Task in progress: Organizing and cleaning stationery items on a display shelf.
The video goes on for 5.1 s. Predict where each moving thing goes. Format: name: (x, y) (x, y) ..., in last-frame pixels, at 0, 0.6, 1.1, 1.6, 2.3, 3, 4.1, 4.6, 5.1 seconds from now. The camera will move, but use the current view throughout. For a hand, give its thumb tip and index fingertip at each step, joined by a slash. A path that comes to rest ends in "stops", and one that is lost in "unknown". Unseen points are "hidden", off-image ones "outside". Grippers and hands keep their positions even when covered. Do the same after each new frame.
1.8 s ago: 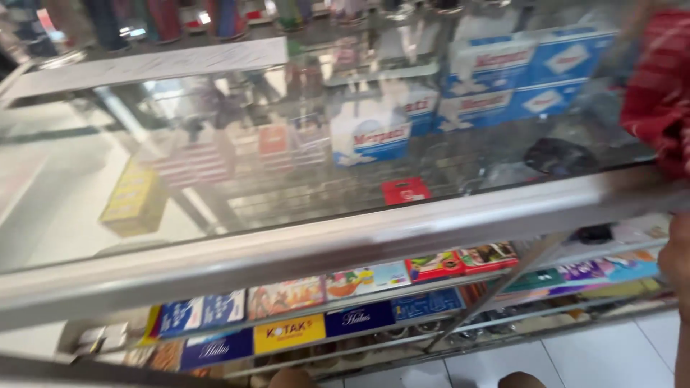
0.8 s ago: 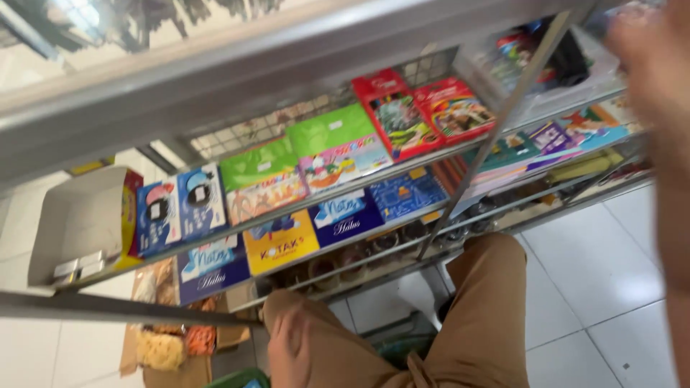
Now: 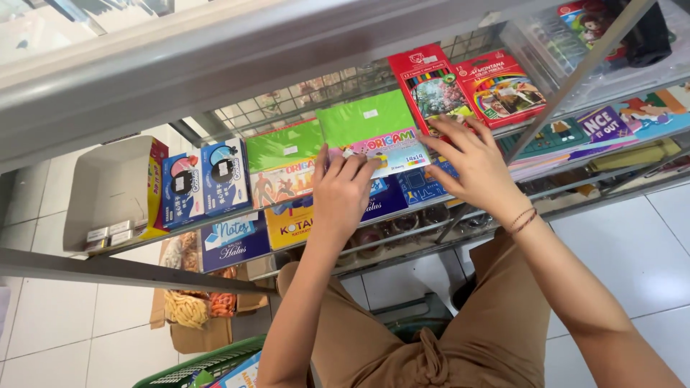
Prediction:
small green origami paper pack: (286, 164) (292, 169) (288, 250) (120, 131) outside stops
large green and pink origami paper pack: (372, 135) (382, 151) (430, 211) (475, 26) outside outside outside outside hidden
tall red colored pencil box: (430, 86) (430, 86) (430, 86) (430, 86) (430, 86) (419, 118) (98, 201) outside outside
short red Montana colored pencil box: (500, 88) (500, 88) (500, 88) (500, 88) (500, 88) (489, 103) hidden hidden hidden
left hand: (369, 176)/(376, 158) (320, 204)/(321, 171) (308, 279)/(312, 253) (220, 165)/(222, 140) (312, 88)/(306, 32) (419, 171)/(431, 142) (90, 355)/(57, 364) outside (141, 198)/(96, 182)
right hand: (428, 168)/(421, 135) (423, 179)/(406, 167) (489, 229)/(491, 208) (545, 100)/(565, 80) (517, 45)/(526, 9) (481, 166)/(481, 126) unknown

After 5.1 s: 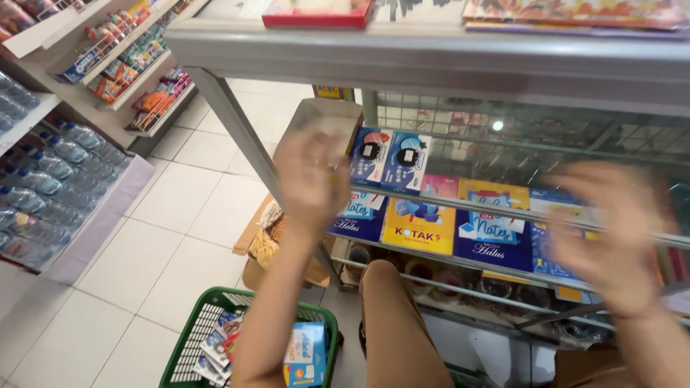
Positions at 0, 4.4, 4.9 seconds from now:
yellow and red cardboard display box: (321, 131) outside outside
left hand: (345, 154)/(336, 127) outside outside

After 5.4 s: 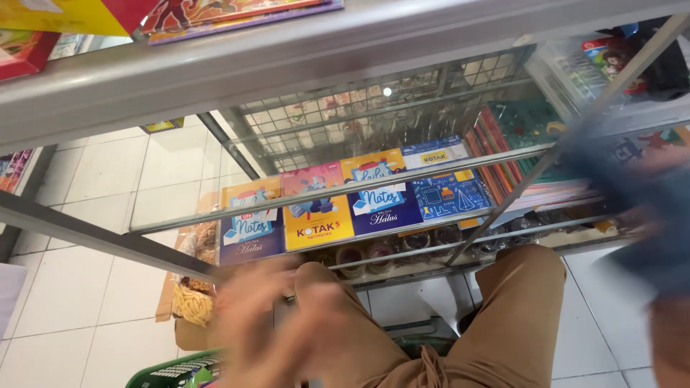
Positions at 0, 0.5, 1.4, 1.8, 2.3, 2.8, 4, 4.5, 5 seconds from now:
blue cleaning cloth: (636, 210) (397, 219) (383, 167) (362, 123) (392, 171) (390, 113) (477, 124) (378, 172) (195, 221)
left hand: (331, 313)/(323, 297) (341, 239)/(352, 217) (384, 208)/(372, 166) (351, 133)/(350, 122) (378, 212)/(384, 183) (381, 126)/(384, 104) (463, 174)/(475, 144) (341, 225)/(356, 196) (195, 268)/(195, 250)
right hand: (610, 312)/(660, 251) (427, 218)/(428, 197) (393, 211)/(385, 170) (381, 125)/(364, 114) (433, 215)/(401, 185) (425, 126)/(395, 107) (492, 179)/(487, 142) (394, 220)/(371, 202) (224, 256)/(191, 239)

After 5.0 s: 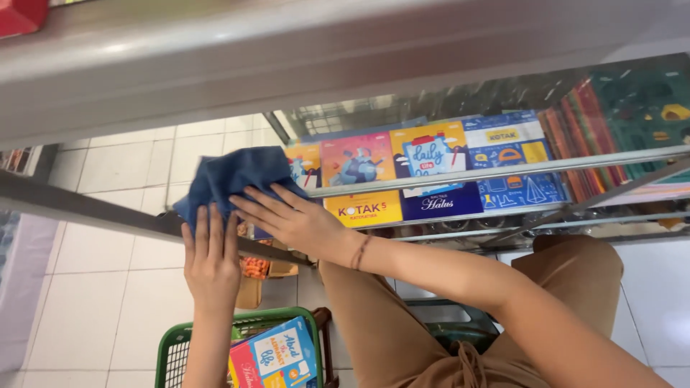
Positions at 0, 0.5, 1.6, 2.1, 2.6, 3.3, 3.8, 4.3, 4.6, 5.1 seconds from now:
blue cleaning cloth: (237, 183) (334, 170) (224, 137) (349, 171) (221, 174) (232, 233) outside (195, 231) (197, 234) (104, 206)
left hand: (235, 234)/(235, 214) (334, 220)/(336, 196) (208, 177)/(207, 151) (314, 218)/(324, 199) (223, 218)/(206, 190) (260, 272)/(221, 243) (17, 173)/outside (231, 238)/(199, 225) (233, 230)/(194, 231) (171, 206)/(119, 195)
right hand: (267, 225)/(234, 204) (378, 210)/(348, 187) (262, 169)/(220, 149) (386, 224)/(353, 202) (252, 220)/(220, 194) (278, 255)/(242, 238) (381, 294)/(356, 286) (413, 292)/(392, 284) (415, 300)/(395, 291) (405, 328)/(389, 320)

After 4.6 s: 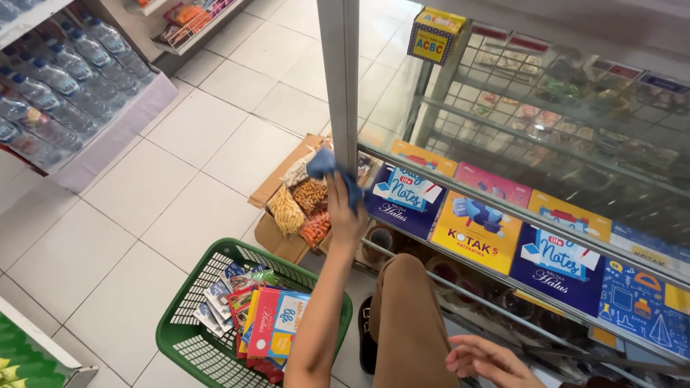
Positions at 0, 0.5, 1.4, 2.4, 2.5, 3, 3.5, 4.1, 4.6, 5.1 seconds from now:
blue cleaning cloth: (334, 176) (325, 107) hidden (373, 229) (379, 225) (382, 230) (422, 245) (513, 286) (605, 352) outside
left hand: (360, 192)/(337, 171) (359, 140)/(349, 106) (382, 100)/(363, 71) (388, 232)/(369, 213) (389, 220)/(368, 203) (387, 226)/(366, 213) (441, 248)/(419, 230) (532, 297)/(506, 270) (618, 377)/(613, 350) (566, 299)/(585, 271)
right hand: (473, 359)/(452, 339) (466, 377)/(444, 359) (458, 378)/(442, 360) (415, 234)/(417, 207) (413, 237)/(415, 211) (424, 238)/(419, 216) (478, 262)/(481, 235) (553, 311)/(555, 291) (631, 372)/(619, 352) (649, 367)/(678, 379)

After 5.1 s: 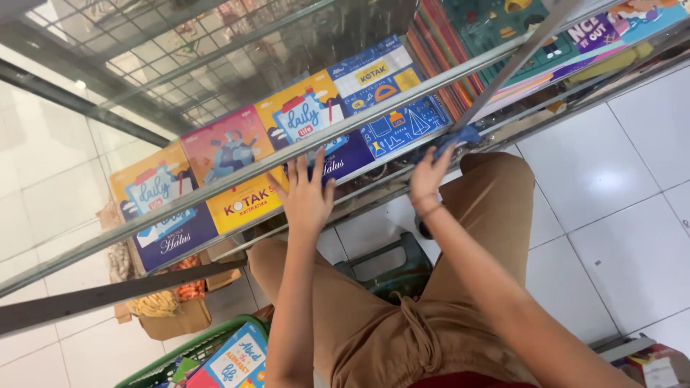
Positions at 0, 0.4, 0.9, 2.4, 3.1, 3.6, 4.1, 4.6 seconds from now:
blue cleaning cloth: (453, 142) (418, 151) (360, 191) (221, 245) (56, 329) outside (185, 304) (391, 256)
left hand: (332, 179)/(320, 149) (332, 184)/(318, 157) (347, 212)/(363, 183) (225, 267)/(223, 257) (59, 337)/outside outside (188, 312)/(166, 307) (359, 306)/(343, 276)
right hand: (431, 147)/(449, 135) (385, 161)/(410, 145) (375, 190)/(361, 185) (290, 210)/(270, 194) (292, 207)/(271, 191) (292, 208)/(274, 192) (292, 213)/(265, 198) (395, 266)/(398, 239)

